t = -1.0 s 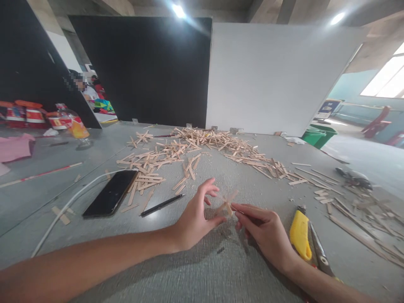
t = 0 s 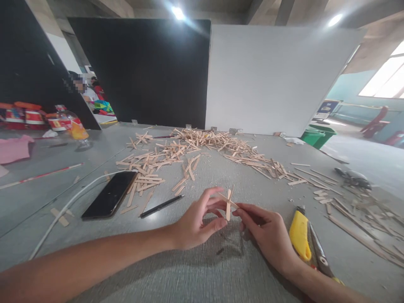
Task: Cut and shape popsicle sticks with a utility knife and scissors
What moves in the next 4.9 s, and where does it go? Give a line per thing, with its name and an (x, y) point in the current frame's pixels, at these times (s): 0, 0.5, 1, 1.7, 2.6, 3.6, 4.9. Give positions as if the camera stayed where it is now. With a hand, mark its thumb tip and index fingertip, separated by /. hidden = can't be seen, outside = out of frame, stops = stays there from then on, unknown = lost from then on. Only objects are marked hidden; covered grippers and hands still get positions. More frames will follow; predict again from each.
crossed popsicle stick assembly: (229, 203) (227, 208) (227, 207) (226, 209) (222, 214) (217, 219) (214, 211)
left hand: (229, 222)/(228, 194) (231, 232)/(230, 201) (230, 229)/(231, 199) (225, 233)/(230, 190) (223, 219)/(230, 191) (229, 234)/(234, 201) (218, 222)/(226, 196)
right hand: (238, 211)/(231, 207) (236, 217)/(229, 210) (228, 228)/(225, 217) (231, 221)/(226, 218) (230, 224)/(228, 225) (231, 233)/(212, 225) (236, 212)/(237, 196)

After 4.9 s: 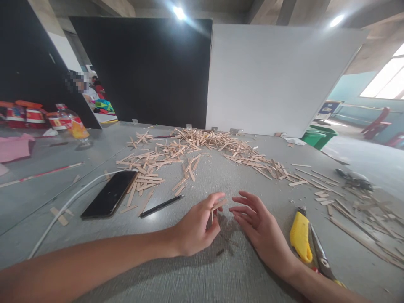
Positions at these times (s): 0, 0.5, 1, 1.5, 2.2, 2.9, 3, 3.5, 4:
crossed popsicle stick assembly: (214, 211) (213, 211) (213, 212) (214, 207) (174, 158) hidden hidden hidden hidden
left hand: (218, 223)/(226, 196) (216, 222)/(224, 197) (217, 220)/(225, 195) (215, 218)/(223, 193) (177, 159)/(175, 154) (188, 173)/(190, 170) (187, 174)/(190, 167) (183, 170)/(184, 164) (179, 158)/(177, 153)
right hand: (236, 213)/(238, 196) (239, 212)/(234, 207) (240, 210)/(234, 210) (239, 213)/(233, 214) (236, 214)/(232, 217) (235, 215)/(229, 217) (235, 216)/(229, 218) (234, 215)/(229, 218) (234, 211)/(230, 222)

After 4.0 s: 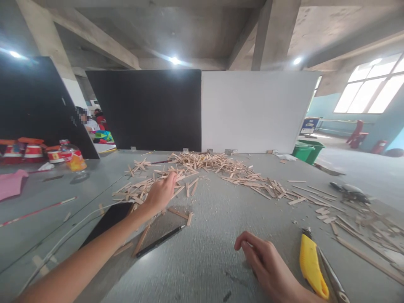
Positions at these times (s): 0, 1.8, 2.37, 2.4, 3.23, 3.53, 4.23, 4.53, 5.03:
single popsicle stick: hidden (225, 252) (220, 256) (220, 256) (220, 256) (224, 256) (233, 264) (228, 262) (230, 264)
black pen: (161, 241) (161, 241) (161, 241) (161, 241) (161, 241) (193, 242) (275, 246) (270, 258) (269, 253)
yellow utility knife: (311, 263) (302, 230) (295, 216) stops
left hand: (179, 185)/(176, 180) (213, 252)/(222, 256) (176, 234)/(184, 232) (176, 235)/(185, 232) outside (234, 295)/(236, 278) outside/(246, 290) outside/(242, 285) outside/(241, 287)
right hand: (238, 240)/(236, 254) (296, 223)/(299, 224) (275, 218)/(268, 219) (270, 219)/(265, 223) (264, 249)/(254, 252) unknown

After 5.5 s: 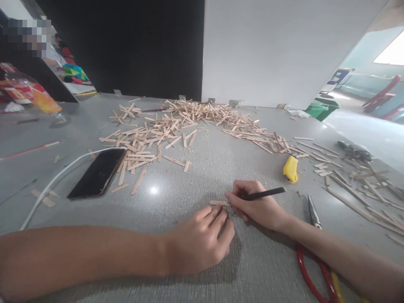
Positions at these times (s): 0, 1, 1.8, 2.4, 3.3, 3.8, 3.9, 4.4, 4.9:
single popsicle stick: (221, 203) (221, 203) (222, 203) (222, 202) (231, 209) stops
black pen: (259, 194) (259, 194) (259, 194) (259, 194) (271, 189) (270, 188) (269, 189) (274, 188) (278, 191)
left hand: (228, 236)/(230, 222) (229, 236)/(230, 222) (229, 236)/(231, 222) (229, 235)/(230, 222) (225, 224)/(233, 212) (232, 226)/(227, 190) (234, 229)/(228, 185) (229, 222)/(236, 194) (230, 223)/(240, 197)
right hand: (225, 195)/(238, 205) (225, 194)/(238, 204) (225, 195)/(239, 205) (224, 196)/(239, 206) (232, 179)/(241, 192) (232, 183)/(244, 199) (230, 187)/(244, 201) (239, 177)/(249, 197) (241, 179)/(252, 198)

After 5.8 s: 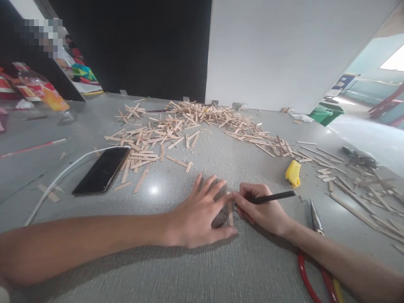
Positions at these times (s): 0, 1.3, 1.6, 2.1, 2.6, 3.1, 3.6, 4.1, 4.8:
black pen: (268, 198) (263, 198) stops

